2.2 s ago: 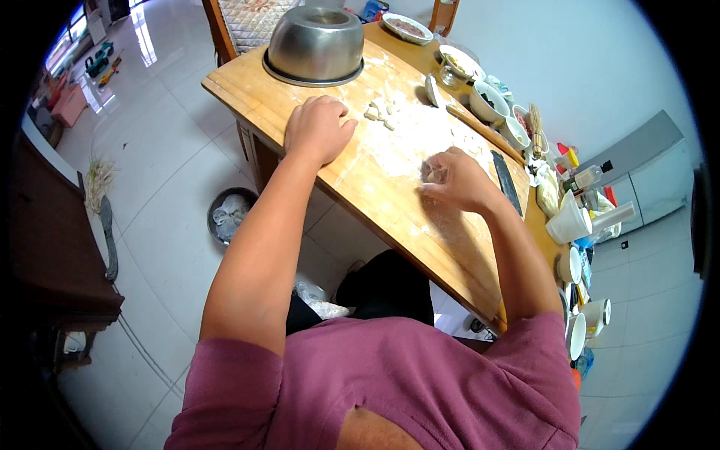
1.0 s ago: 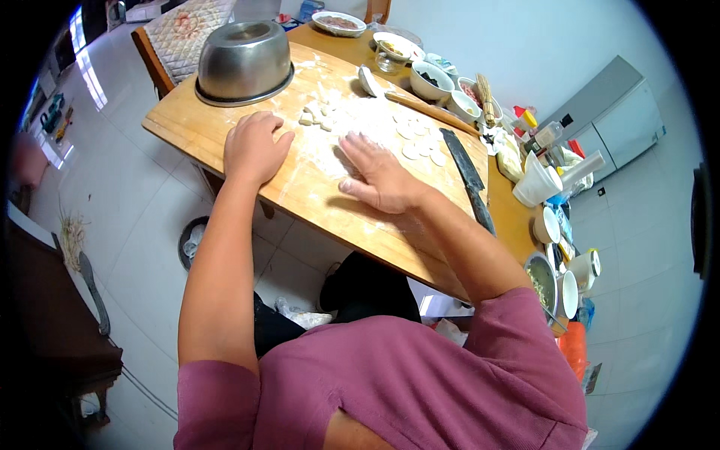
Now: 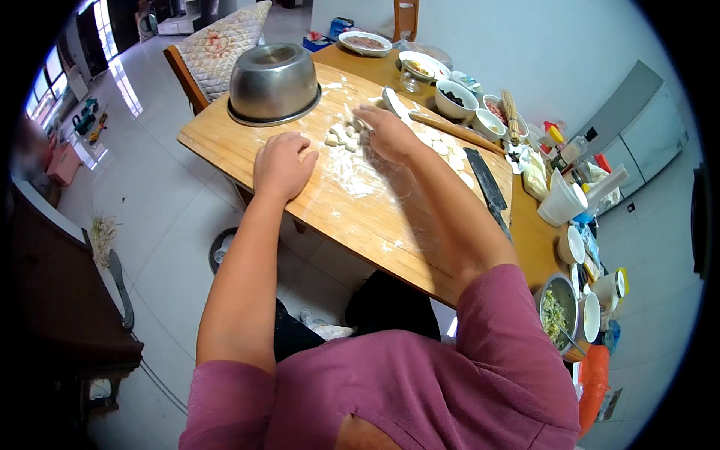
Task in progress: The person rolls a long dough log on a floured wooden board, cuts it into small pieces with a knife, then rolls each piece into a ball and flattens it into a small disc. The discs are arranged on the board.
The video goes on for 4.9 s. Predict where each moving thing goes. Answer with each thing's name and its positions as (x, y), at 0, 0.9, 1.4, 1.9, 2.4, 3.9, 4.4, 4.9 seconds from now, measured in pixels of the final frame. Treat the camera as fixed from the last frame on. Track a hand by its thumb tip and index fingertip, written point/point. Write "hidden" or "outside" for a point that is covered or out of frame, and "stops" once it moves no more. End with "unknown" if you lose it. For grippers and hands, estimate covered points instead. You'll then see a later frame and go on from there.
small dough piece: (360, 125) (403, 190) (401, 192) (405, 195) (405, 196) (396, 190) hidden hidden
right hand: (369, 132)/(353, 115) (404, 193)/(401, 186) (405, 196)/(403, 188) (408, 201)/(408, 192) (406, 200)/(406, 193) (389, 184)/(392, 149) (391, 175)/(395, 145) (353, 150)/(354, 142)

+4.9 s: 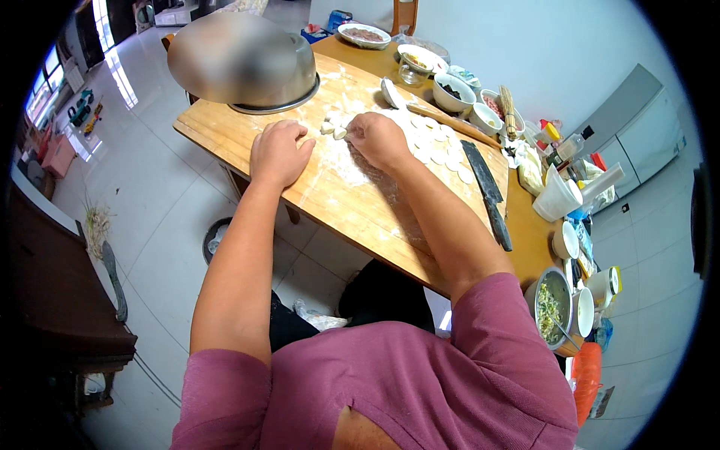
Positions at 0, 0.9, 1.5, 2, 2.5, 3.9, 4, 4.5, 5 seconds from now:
small dough piece: (350, 134) (384, 154) (394, 192) (392, 188) (390, 184) hidden hidden hidden (401, 146)
small dough piece: hidden hidden hidden hidden hidden (354, 145) (361, 158) (377, 171) (399, 194)
left hand: (309, 141)/(301, 133) (310, 139)/(303, 133) (306, 140)/(297, 135) (295, 134)/(288, 127) (306, 142)/(299, 134) unknown
right hand: (352, 139)/(352, 131) (385, 158)/(386, 153) (397, 191)/(399, 192) (341, 217)/(357, 158) (394, 145)/(381, 145) (358, 148)/(355, 144) (362, 160)/(359, 152) (379, 175)/(379, 172) (402, 201)/(403, 193)

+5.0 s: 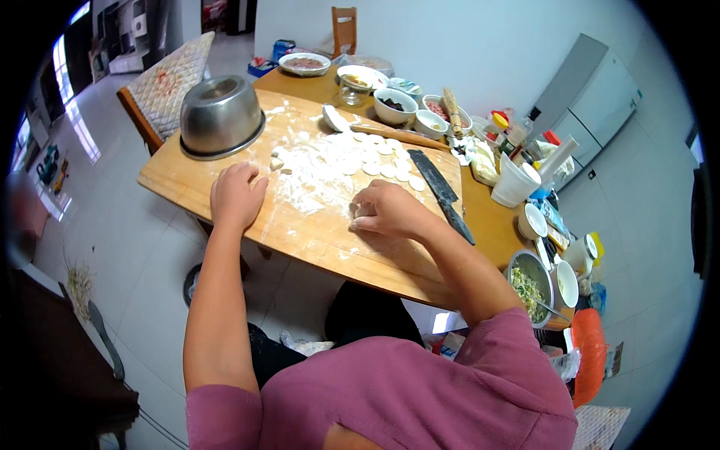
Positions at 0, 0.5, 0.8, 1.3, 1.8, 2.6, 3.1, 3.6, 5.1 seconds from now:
small dough piece: hidden hidden hidden hidden (288, 169) (298, 162) (326, 200) (356, 219) (350, 178)
right hand: (359, 220)/(359, 212) (360, 220)/(362, 216) (357, 224)/(357, 221) (356, 227)/(357, 219) (322, 259)/(323, 203) (302, 164)/(309, 161) (331, 203)/(329, 198) (359, 224)/(356, 217) (352, 194)/(347, 163)

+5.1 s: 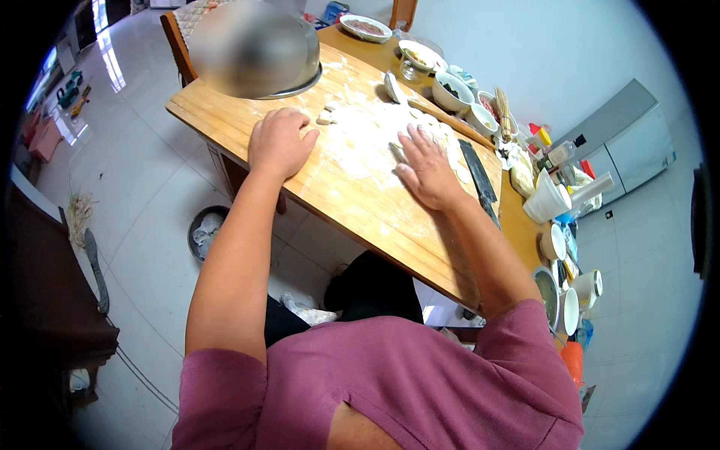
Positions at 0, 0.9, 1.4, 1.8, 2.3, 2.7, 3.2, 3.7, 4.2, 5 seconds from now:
small dough piece: (335, 117) (354, 127) (378, 175) (383, 178) (375, 181) hidden hidden hidden hidden hidden
small dough piece: (324, 118) (324, 118) (324, 118) (324, 118) (324, 118) (324, 118) (324, 118) (325, 122) (394, 188) (398, 191)
right hand: (396, 168)/(397, 135) (355, 132)/(357, 125) (384, 175)/(379, 174) (390, 184)/(384, 180) (364, 203)/(367, 162) (344, 212)/(355, 158) (378, 144)/(382, 121) (327, 123)/(331, 125) (401, 189)/(399, 185) (398, 197)/(400, 189)

